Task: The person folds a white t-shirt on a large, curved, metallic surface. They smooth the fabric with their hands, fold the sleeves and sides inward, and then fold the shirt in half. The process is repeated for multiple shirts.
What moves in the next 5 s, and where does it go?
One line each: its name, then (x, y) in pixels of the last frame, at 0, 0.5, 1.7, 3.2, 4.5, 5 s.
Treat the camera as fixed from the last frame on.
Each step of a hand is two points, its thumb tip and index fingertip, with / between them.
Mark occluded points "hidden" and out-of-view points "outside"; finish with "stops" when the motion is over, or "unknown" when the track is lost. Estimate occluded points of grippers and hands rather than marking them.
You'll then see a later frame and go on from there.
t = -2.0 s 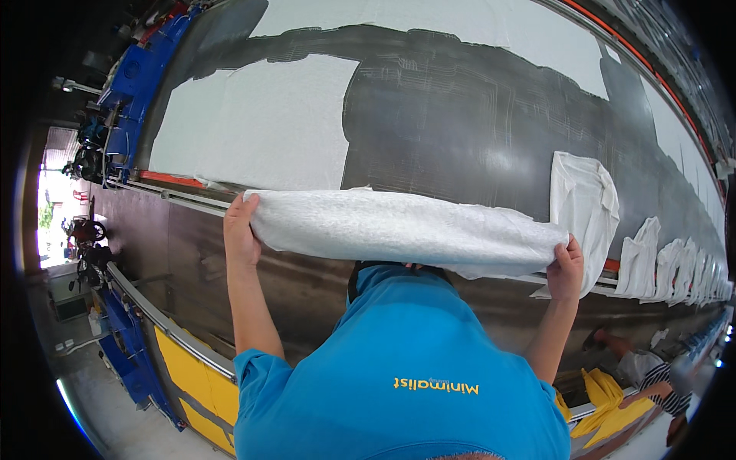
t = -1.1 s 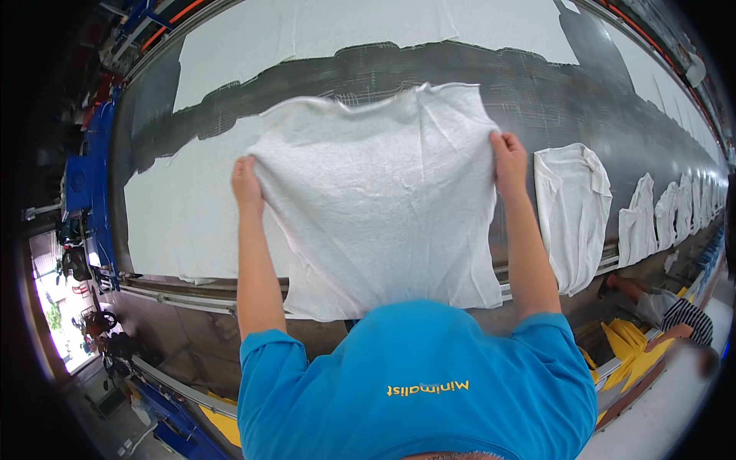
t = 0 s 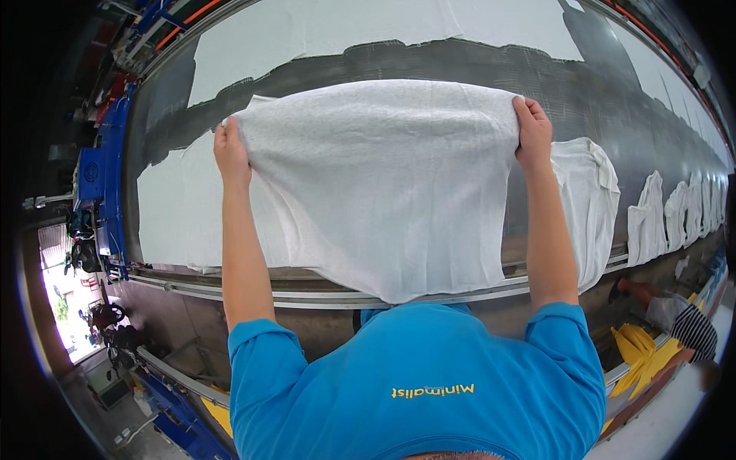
left hand: (228, 117)/(239, 120) (274, 143)/(280, 153) (282, 153)/(276, 152) (468, 120)/(471, 99) (481, 126)/(477, 103) (338, 137)/(308, 124)
right hand: (516, 98)/(510, 99) (485, 126)/(482, 129) (483, 134)/(486, 132) (491, 87)/(485, 90) (501, 87)/(490, 92) (500, 87)/(491, 92)

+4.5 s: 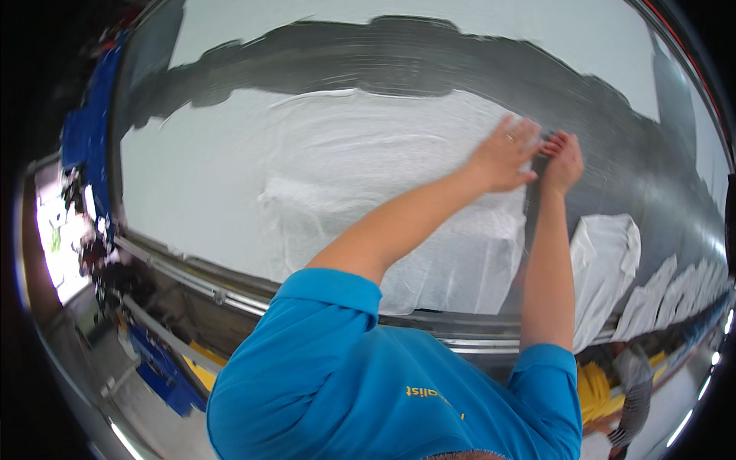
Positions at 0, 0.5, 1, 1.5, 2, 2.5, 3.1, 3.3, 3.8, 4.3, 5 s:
white t-shirt fabric panel: (393, 205) (398, 203) (396, 201) (399, 201) (392, 199) (400, 197) (396, 198) (389, 197) (397, 195) (398, 213) (408, 296)
left hand: (531, 177)/(537, 143) (348, 140)/(312, 113) (413, 97)/(369, 66) (344, 125)/(308, 93) (502, 184)/(503, 135) (444, 161)/(464, 120) (392, 176)/(408, 135) (323, 128)/(321, 91) (262, 197)/(249, 185) (242, 243)/(249, 244) (170, 276)/(175, 268)
right hand: (571, 134)/(556, 131) (571, 132)/(556, 130) (570, 133)/(556, 131) (568, 132)/(554, 130) (568, 133)/(555, 131) (566, 132)/(554, 131) (569, 134)/(556, 132) (569, 132)/(557, 132) (542, 223)/(550, 219) (507, 295)/(503, 293) (577, 360)/(567, 346)

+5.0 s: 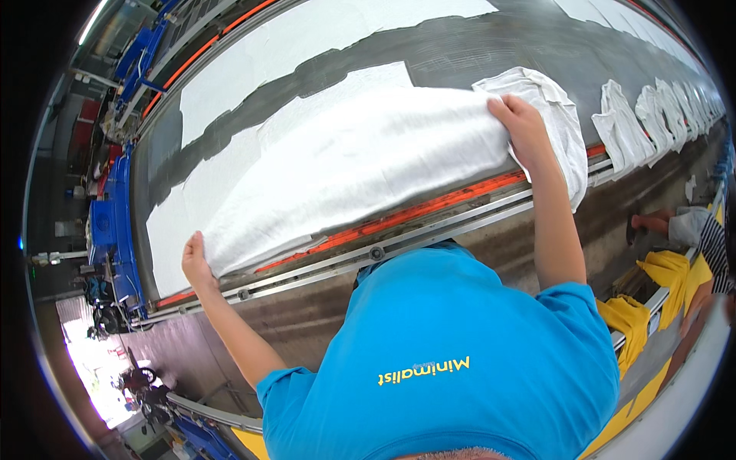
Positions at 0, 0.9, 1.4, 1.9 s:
white t-shirt fabric panel: (357, 159) (363, 181) (378, 170) (372, 170)
left hand: (196, 235)/(201, 235) (287, 244)/(274, 239) (372, 138)/(358, 117) (430, 157)/(426, 129)
right hand: (490, 101)/(486, 112) (466, 172)/(471, 172) (454, 147)/(458, 150) (455, 148)/(459, 152)

